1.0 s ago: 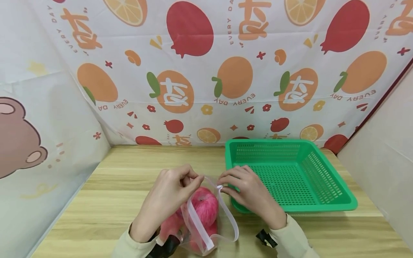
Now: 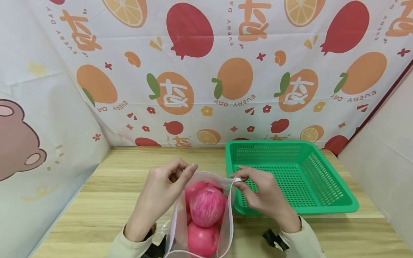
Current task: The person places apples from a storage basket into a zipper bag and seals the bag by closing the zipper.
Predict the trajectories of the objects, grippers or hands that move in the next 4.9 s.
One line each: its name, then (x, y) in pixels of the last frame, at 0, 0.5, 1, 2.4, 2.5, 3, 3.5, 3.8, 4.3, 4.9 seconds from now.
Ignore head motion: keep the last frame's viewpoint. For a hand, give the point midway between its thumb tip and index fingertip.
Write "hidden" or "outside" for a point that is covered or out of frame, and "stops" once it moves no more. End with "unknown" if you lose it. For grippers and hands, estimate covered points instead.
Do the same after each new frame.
clear zipper bag of apples: (203, 218) (207, 213) (218, 207) (217, 195) (217, 194) (215, 189) (213, 182) (214, 182) (207, 184) (207, 185)
green plastic basket: (288, 177) (292, 178) (299, 174) (303, 177) stops
left hand: (182, 173) (176, 170) (181, 206) (166, 189) (165, 186) (162, 172) (164, 161) (164, 154) (158, 152) (158, 152)
right hand: (222, 183) (229, 176) (238, 168) (243, 164) (243, 163) (243, 158) (238, 151) (237, 151) (233, 155) (236, 155)

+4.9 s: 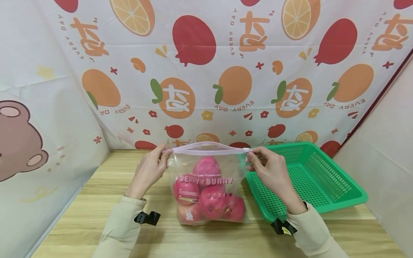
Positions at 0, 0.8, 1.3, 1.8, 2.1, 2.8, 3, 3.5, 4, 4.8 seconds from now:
left hand: (160, 154) (211, 147) (230, 154) (228, 155) (225, 155) (219, 158) stops

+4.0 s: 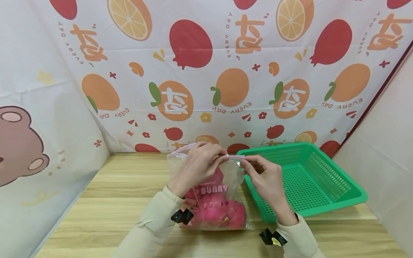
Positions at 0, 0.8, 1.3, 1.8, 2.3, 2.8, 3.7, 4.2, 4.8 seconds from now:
left hand: (217, 158) (216, 159) (215, 160) (213, 160) (212, 160) (209, 161) (206, 160) (203, 161) (200, 161)

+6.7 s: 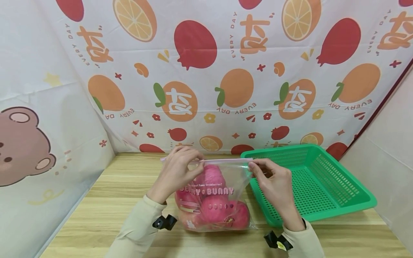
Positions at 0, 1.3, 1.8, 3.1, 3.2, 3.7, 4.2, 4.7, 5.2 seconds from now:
left hand: (193, 163) (184, 163) (181, 164) (164, 164) (163, 165) (157, 165) (154, 166) (156, 165) (162, 163)

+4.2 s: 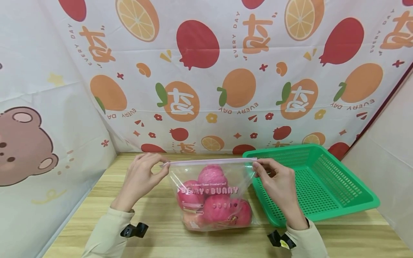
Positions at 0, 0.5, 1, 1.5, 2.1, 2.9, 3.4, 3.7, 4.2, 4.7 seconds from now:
clear zipper bag of apples: (214, 193) (214, 192) (214, 190) (215, 189) (215, 188) (211, 185) stops
left hand: (156, 166) (158, 165) (164, 163) (179, 168) (200, 176) (199, 170) (200, 169) (201, 168) (203, 170) (207, 171)
right hand: (244, 165) (242, 164) (240, 163) (238, 165) (226, 176) (219, 188) (218, 187) (217, 187) (220, 192) (222, 197)

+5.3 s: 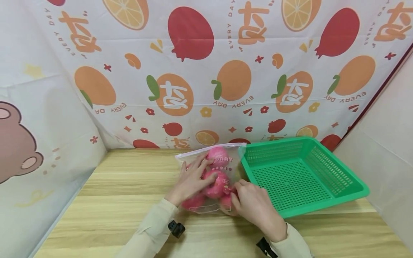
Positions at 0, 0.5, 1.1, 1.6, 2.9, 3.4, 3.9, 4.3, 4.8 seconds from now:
left hand: (205, 168) (202, 166) (203, 163) (202, 165) (203, 161) (202, 165) (201, 168) (203, 173) (195, 164)
right hand: (223, 196) (213, 186) (215, 196) (212, 193) (212, 193) (217, 201) (222, 203) (219, 168) (204, 166)

